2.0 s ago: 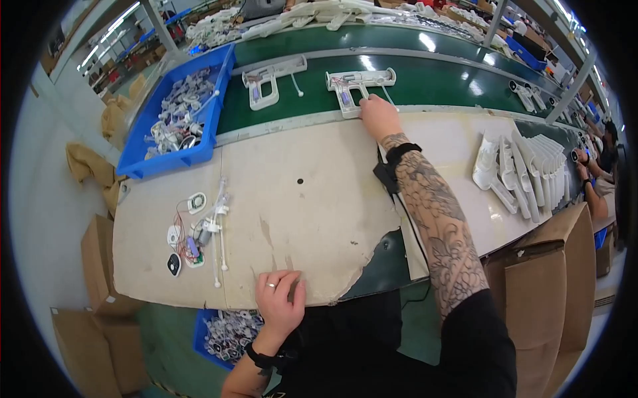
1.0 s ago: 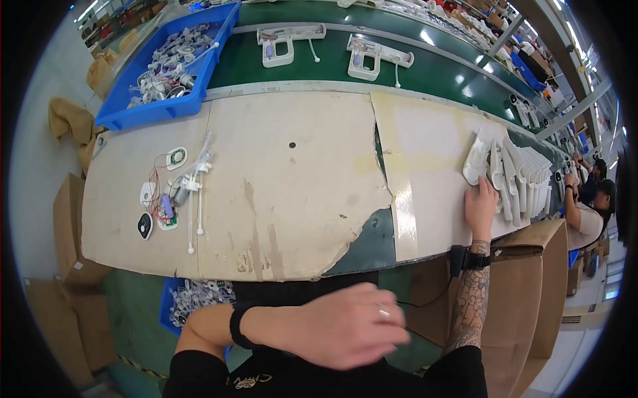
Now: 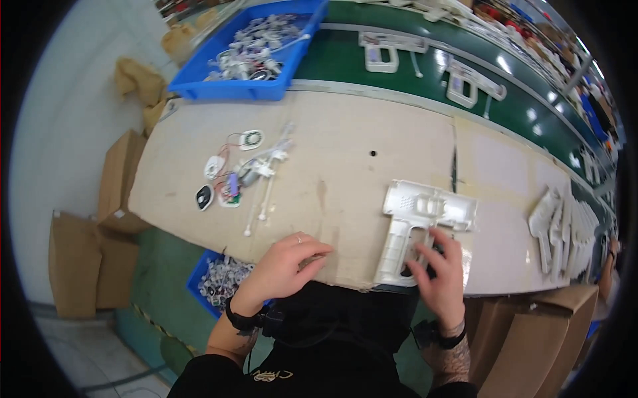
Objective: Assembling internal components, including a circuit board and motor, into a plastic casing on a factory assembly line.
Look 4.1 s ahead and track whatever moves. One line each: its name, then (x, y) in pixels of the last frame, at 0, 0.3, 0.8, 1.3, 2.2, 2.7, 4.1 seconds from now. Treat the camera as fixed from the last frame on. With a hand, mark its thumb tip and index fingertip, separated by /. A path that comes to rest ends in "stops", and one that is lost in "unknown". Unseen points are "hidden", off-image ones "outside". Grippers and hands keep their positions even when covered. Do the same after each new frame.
white gun-shaped plastic casing half: (417, 217) (353, 233) (355, 236) (356, 231) stops
wired circuit board, motor and battery assembly: (243, 179) (241, 181) (230, 177) (234, 106) (392, 108) (383, 94) (404, 113)
left hand: (320, 262)/(327, 250) (218, 195)/(210, 181) (199, 180)/(201, 175) (191, 23)/(232, 24) (416, 33)/(423, 45) (387, 9)/(400, 34) (391, 32)/(416, 48)
right hand: (414, 265)/(420, 246) (381, 272)/(384, 254) (380, 270)/(384, 251) (381, 264)/(388, 236) (436, 66)/(423, 76) (356, 152)/(353, 138) (447, 125)/(434, 124)

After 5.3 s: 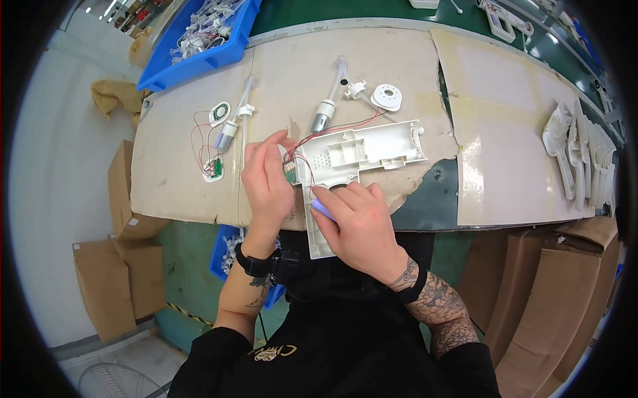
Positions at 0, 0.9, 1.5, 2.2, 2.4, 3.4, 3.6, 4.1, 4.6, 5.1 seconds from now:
wired circuit board, motor and battery assembly: (321, 121) (323, 122) (330, 110) stops
left hand: (273, 146)/(284, 133) (284, 144)/(295, 138) (294, 131)/(302, 129) (321, 212)/(321, 187) (322, 212)/(326, 183) (323, 211)/(326, 179) (315, 210)/(317, 176) (355, 190)/(351, 159) (356, 192)/(355, 171) (355, 193)/(360, 170)
right hand: (318, 212)/(316, 192) (318, 212)/(315, 189) (321, 243)/(320, 208) (331, 167)/(333, 165) (329, 168)/(331, 163) (381, 91)/(378, 86) (366, 100)/(364, 96) (397, 166)/(391, 161) (409, 155)/(396, 154) (405, 160)/(394, 153)

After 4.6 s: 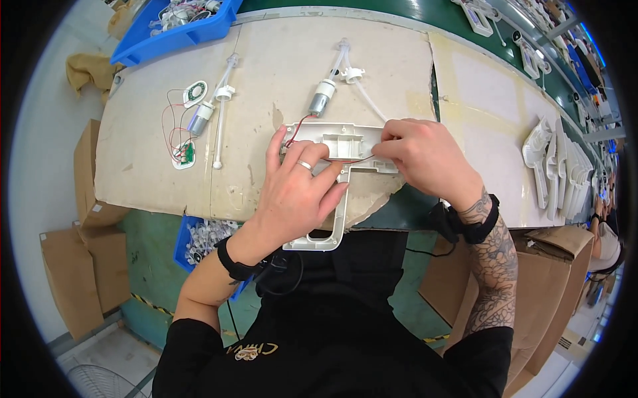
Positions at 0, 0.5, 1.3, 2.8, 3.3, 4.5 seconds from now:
white gun-shaped plastic casing half: (337, 157) (336, 158) (337, 156) (335, 164) (325, 154) (318, 155)
wired circuit board, motor and battery assembly: (320, 101) (320, 102) (320, 103) (336, 151) (332, 145) (309, 143)
left hand: (339, 188)/(340, 167) (338, 190)/(346, 166) (341, 184)/(344, 163) (302, 167)/(332, 133) (319, 150)/(336, 121) (386, 150)/(392, 135)
right hand: (397, 155)/(383, 153) (393, 161)/(382, 152) (400, 136)/(402, 124) (382, 166)/(375, 152) (378, 174)/(375, 155) (411, 137)/(402, 126)

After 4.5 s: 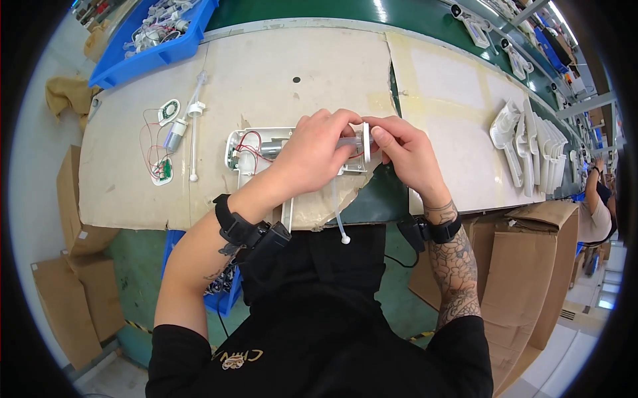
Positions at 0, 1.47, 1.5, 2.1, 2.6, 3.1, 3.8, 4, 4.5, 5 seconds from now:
white gun-shaped plastic casing half: (286, 159) (286, 161) (286, 162) (289, 160) (288, 164) (287, 163) (286, 159) (288, 145) (340, 6) outside
wired circuit board, motor and battery assembly: (277, 148) (281, 152) (281, 152) (282, 150) (282, 153) (280, 152) (281, 150) (283, 134) (339, 2) outside
left hand: (349, 147)/(354, 132) (354, 154)/(355, 150) (354, 154)/(355, 150) (259, 151)/(257, 126) (270, 170)/(259, 139) (275, 165)/(259, 144) (280, 242)/(241, 185) (282, 225)/(249, 167) (326, 35)/outside (345, 15)/outside
right hand: (373, 131)/(363, 123) (371, 154)/(368, 137) (371, 154)/(368, 137) (354, 193)/(353, 165) (350, 193)/(354, 164) (350, 192)/(353, 164) (374, 191)/(378, 168) (389, 191)/(393, 174) (378, 185)/(381, 180) (385, 188)/(387, 183)

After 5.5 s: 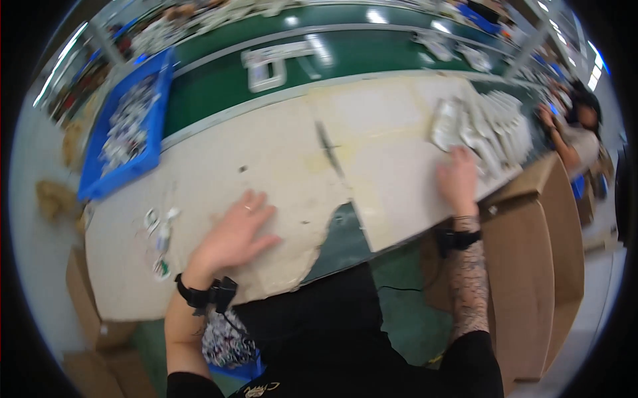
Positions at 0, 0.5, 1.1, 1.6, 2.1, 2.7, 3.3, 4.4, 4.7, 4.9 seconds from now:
white gun-shaped plastic casing half: (448, 129) (371, 162) (275, 230) (283, 225) (283, 225) (283, 225) (283, 225) (273, 225) stops
wired circuit board, motor and battery assembly: (162, 239) (162, 239) (166, 237) (149, 214) (204, 119) (266, 171) (255, 193) (246, 206) (249, 204) (244, 207)
left hand: (273, 238)/(269, 206) (199, 266)/(190, 258) (168, 250)/(149, 243) (122, 200)/(130, 184) (150, 110)/(168, 105) (242, 175)/(237, 153) (233, 221)/(219, 193) (242, 248)/(222, 225) (236, 241)/(226, 223) (227, 235)/(226, 220)
right hand: (441, 168)/(449, 151) (380, 199)/(374, 182) (286, 289)/(266, 270) (250, 286)/(233, 263) (213, 122)/(205, 122) (276, 176)/(292, 182) (282, 244)/(285, 231) (266, 277)/(264, 263) stops

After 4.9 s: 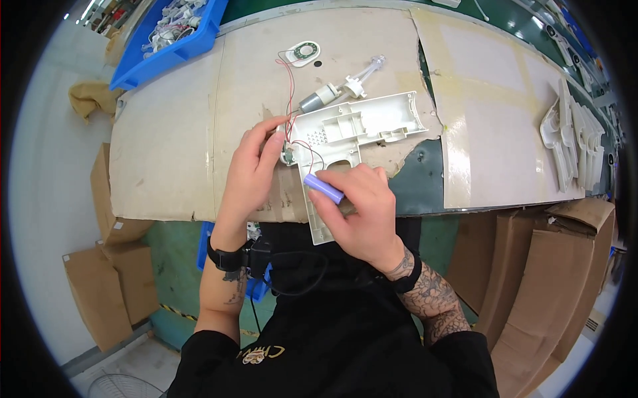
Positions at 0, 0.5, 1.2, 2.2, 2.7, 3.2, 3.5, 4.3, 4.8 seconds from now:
white gun-shaped plastic casing half: (342, 136) (345, 140) (346, 145) (343, 151) (342, 150) (346, 150) (338, 151) (345, 151) (345, 152)
left hand: (279, 134)/(283, 117) (284, 124)/(288, 115) (284, 128)/(292, 113) (310, 200)/(312, 172) (312, 200)/(317, 172) (313, 207)/(299, 168) (300, 159)/(259, 101) (339, 180)/(347, 161) (339, 181)/(348, 162)
right hand: (316, 194)/(320, 179) (313, 202)/(314, 191) (311, 232)/(305, 213) (326, 159)/(323, 159) (324, 132)/(316, 127) (305, 53)/(300, 52) (318, 89)/(315, 82) (409, 151)/(393, 151) (408, 150)/(391, 153)

